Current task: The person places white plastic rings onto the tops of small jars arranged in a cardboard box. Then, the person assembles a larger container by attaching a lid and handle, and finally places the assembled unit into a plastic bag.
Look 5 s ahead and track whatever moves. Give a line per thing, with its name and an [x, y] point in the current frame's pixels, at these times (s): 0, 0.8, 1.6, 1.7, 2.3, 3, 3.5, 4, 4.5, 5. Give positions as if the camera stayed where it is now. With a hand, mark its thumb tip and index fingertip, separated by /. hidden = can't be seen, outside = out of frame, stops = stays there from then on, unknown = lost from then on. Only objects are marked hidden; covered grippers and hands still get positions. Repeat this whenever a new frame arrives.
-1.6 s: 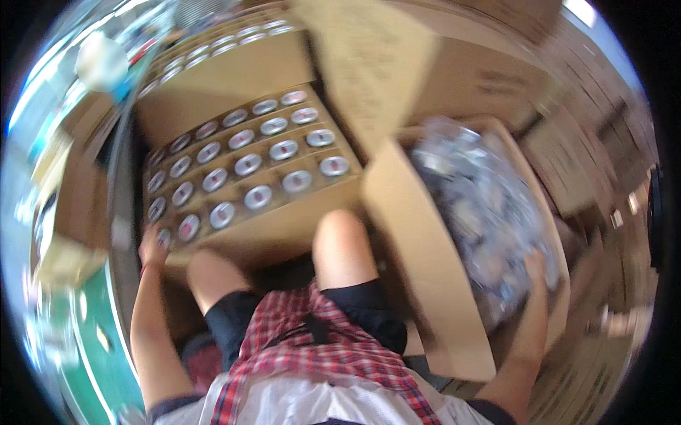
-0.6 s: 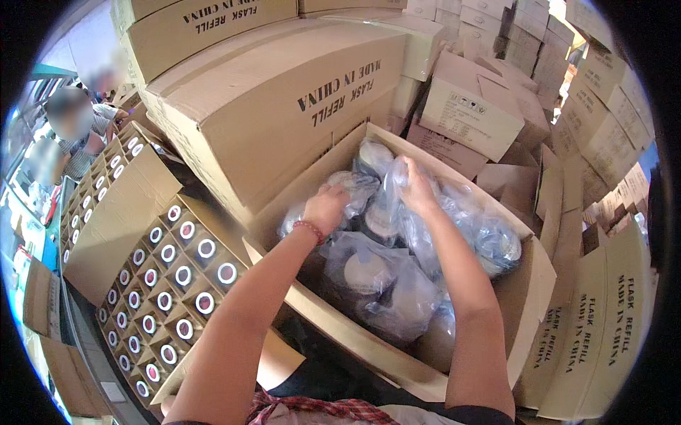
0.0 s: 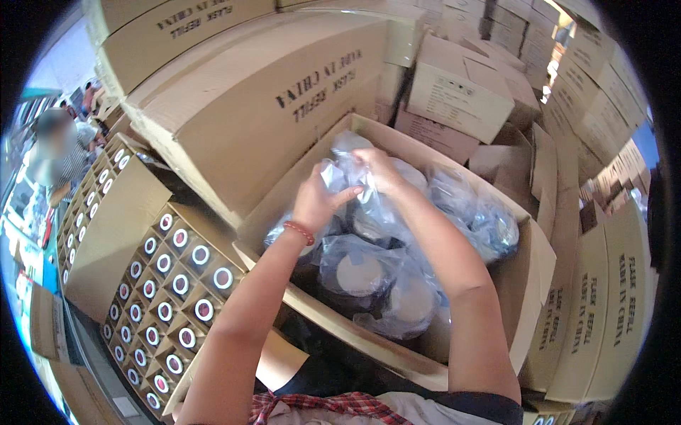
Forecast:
bunch of clear plastic bags: [356, 191] [301, 213] [209, 260] [209, 258] [196, 235] stops
bunch of clear plastic bags: [410, 266] [410, 266] [430, 263] [431, 263] [403, 246] [427, 230] [414, 239] [267, 300] [226, 274] [223, 260]
cream flask body with blue handle: hidden [447, 325] [447, 325] [447, 325] [447, 325] [447, 325] [447, 325] [447, 325] [447, 325] [441, 312]
left hand: [358, 191]/[329, 166] [192, 221]/[198, 215] [220, 239]/[219, 240] [218, 238]/[217, 239] [155, 213]/[156, 209] [382, 243]/[404, 213] [395, 242]/[400, 235] [235, 315]/[217, 278] [193, 233]/[191, 220] [215, 251]/[214, 241]
right hand: [352, 160]/[353, 166] [459, 179]/[476, 150] [505, 213]/[504, 204] [507, 211]/[506, 202] [490, 233]/[482, 222] [480, 264]/[478, 261] [435, 281]/[424, 275] [236, 309]/[218, 284] [406, 261]/[403, 246] [449, 287]/[458, 258]

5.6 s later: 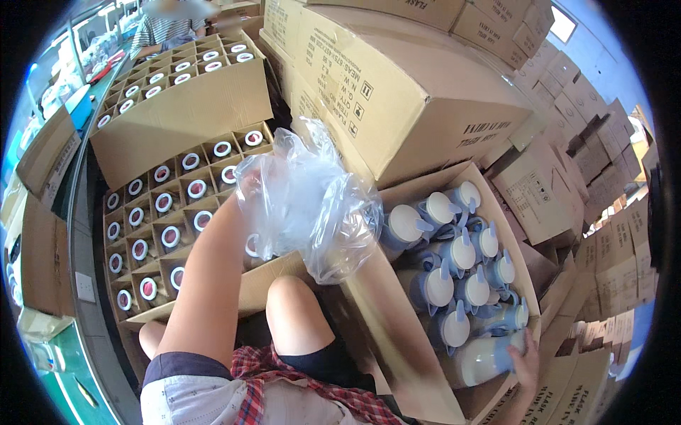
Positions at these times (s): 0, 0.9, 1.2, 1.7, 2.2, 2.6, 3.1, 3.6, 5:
cream flask body with blue handle: [487, 358] [232, 369] [236, 365] [230, 378] [213, 344] [237, 356] [230, 346] stops
round blue-grey base cap: hidden [204, 365] [201, 352] [181, 369] [179, 327] [175, 330] [169, 332] [156, 289] [149, 283]
silvered glass liner with white ring: [203, 222] [203, 222] [203, 222] [203, 222] [203, 222] [203, 222] [203, 222] hidden [224, 251]
left hand: [276, 168]/[276, 160] [185, 349]/[187, 345] [179, 340]/[190, 332] [155, 337]/[183, 330] [244, 367]/[207, 315] [169, 335]/[170, 301] [138, 339]/[142, 300] [152, 299]/[145, 287] [158, 288]/[170, 280]
right hand: [509, 350]/[529, 327] [227, 365]/[217, 341] [211, 343]/[205, 335] [184, 350]/[185, 355] [178, 281]/[170, 285] [191, 287]/[182, 296] [184, 255]/[175, 267] [179, 240]/[165, 256] [224, 263]/[223, 253]

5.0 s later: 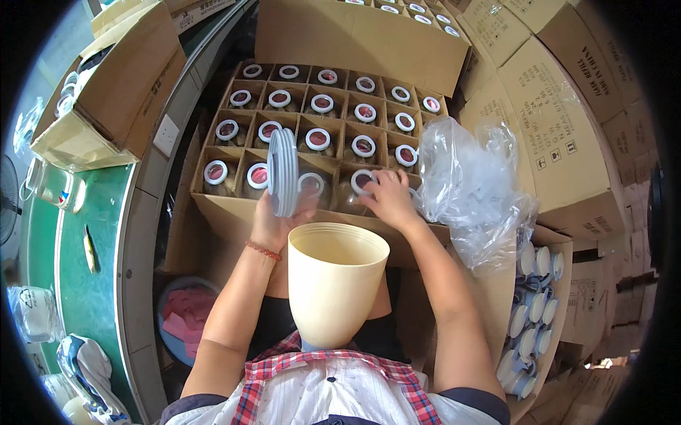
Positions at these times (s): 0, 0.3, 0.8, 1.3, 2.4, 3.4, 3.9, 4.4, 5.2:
round blue-grey base cap: [282, 172] [260, 152] [250, 151] [273, 140] [283, 158] [346, 233] [330, 243] [343, 241] [345, 244]
silvered glass liner with white ring: [362, 187] [355, 162] [323, 172] [333, 196] [333, 241] hidden hidden hidden hidden
left hand: [275, 182]/[297, 182] [287, 162]/[318, 162] [290, 147]/[321, 144] [302, 154]/[328, 157] [265, 193]/[262, 168] [302, 228]/[320, 238] [285, 233]/[311, 244] [305, 237]/[321, 241] [304, 229]/[319, 234]
right hand: [365, 198]/[368, 189] [368, 184]/[372, 167] [343, 213]/[333, 169] [341, 161]/[335, 160] [337, 244]/[345, 229] [391, 243]/[372, 245] [360, 252]/[356, 255] [383, 233]/[360, 245] [384, 206]/[346, 220]

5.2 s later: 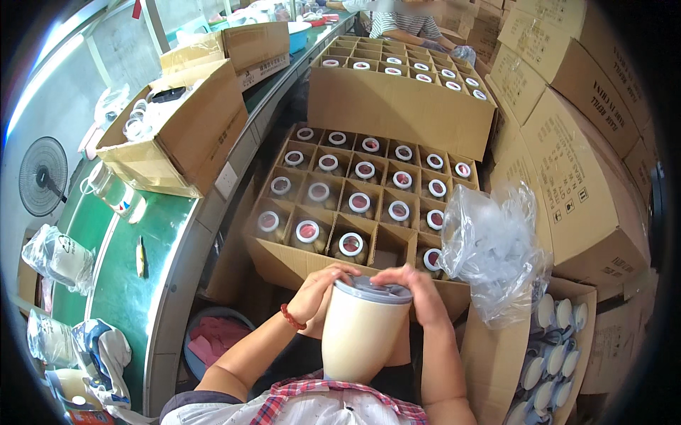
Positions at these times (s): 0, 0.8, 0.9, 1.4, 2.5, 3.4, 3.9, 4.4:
cream flask body with blue handle: [362, 333] [372, 338] [358, 336] [357, 337] [355, 336] [374, 345] [379, 344] [371, 342]
round blue-grey base cap: [372, 287] [392, 294] [364, 293] [368, 293] [366, 296] [398, 296] [402, 293] [392, 298]
left hand: [342, 275]/[354, 282] [372, 299]/[378, 301] [344, 286]/[354, 294] [343, 289]/[354, 296] [331, 286]/[343, 297] [379, 307]/[384, 306] [396, 311]/[401, 300] [368, 298]/[384, 282]
right hand: [410, 261]/[378, 272] [398, 262]/[369, 274] [401, 277]/[380, 281] [400, 274]/[380, 277] [398, 280]/[378, 279] [402, 260]/[371, 259] [405, 256]/[370, 257] [397, 287]/[379, 285]

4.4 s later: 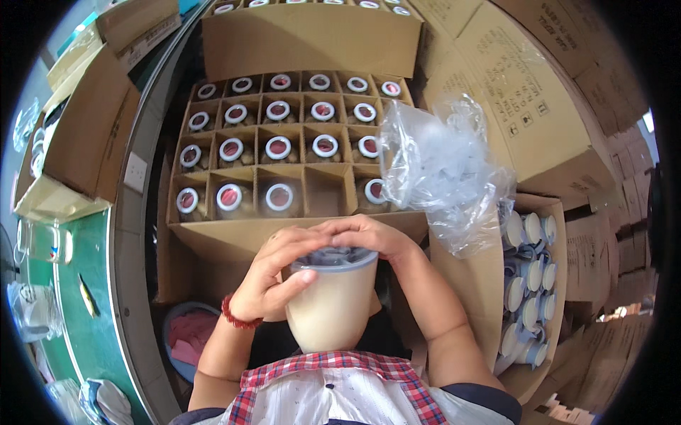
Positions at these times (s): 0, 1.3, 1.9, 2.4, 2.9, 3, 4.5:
cream flask body with blue handle: [331, 303] [329, 294] [329, 294] [329, 294] [320, 299] [321, 297] [41, 336]
round blue-grey base cap: [335, 256] [340, 244] [340, 244] [340, 244] [327, 246] [328, 242] hidden
clear plastic bag: hidden [412, 163] [334, 207] [340, 230] [324, 230] [324, 219] [34, 332]
crumpled clear plastic bag: hidden hidden [379, 94] [388, 115] [375, 101] [364, 90] [364, 90]
left hand: [306, 270]/[319, 243] [272, 230]/[269, 223] [277, 223]/[278, 224] [281, 247]/[284, 243] [275, 260]/[285, 260] [267, 264]/[277, 265] [68, 387]/[66, 377]
right hand: [337, 241]/[316, 243] [406, 158]/[413, 152] [400, 239]/[406, 245] [382, 288]/[383, 288] [375, 296]/[380, 286] [378, 283]/[379, 274] [526, 319]/[535, 303]

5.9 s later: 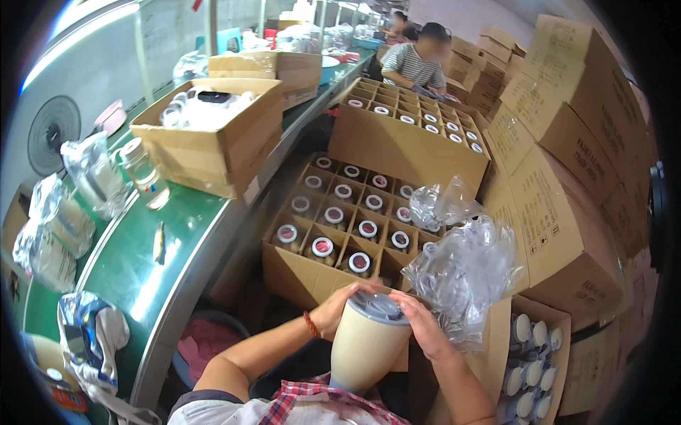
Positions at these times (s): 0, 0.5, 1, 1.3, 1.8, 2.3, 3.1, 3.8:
cream flask body with blue handle: [367, 345] [361, 329] [373, 349] [359, 337] [374, 349] [369, 336] stops
round blue-grey base cap: [380, 307] [386, 304] [394, 307] [392, 304] [395, 305] [356, 259] [313, 233] [329, 229]
silvered glass liner with white ring: [359, 263] [359, 263] [359, 263] [359, 263] [359, 263] [363, 258] [371, 248] [381, 266]
left hand: [359, 287]/[371, 294] [422, 343]/[410, 321] [368, 296]/[379, 292] [416, 360]/[422, 318] [362, 287]/[379, 283] [348, 252]/[339, 243] [336, 240]/[356, 242] [362, 242]/[378, 242]
right hand: [406, 304]/[393, 296] [371, 270]/[342, 278] [411, 279]/[390, 278] [375, 259]/[341, 265] [429, 279]/[399, 279] [365, 261]/[356, 258] [387, 262]/[387, 256] [408, 240]/[407, 234]

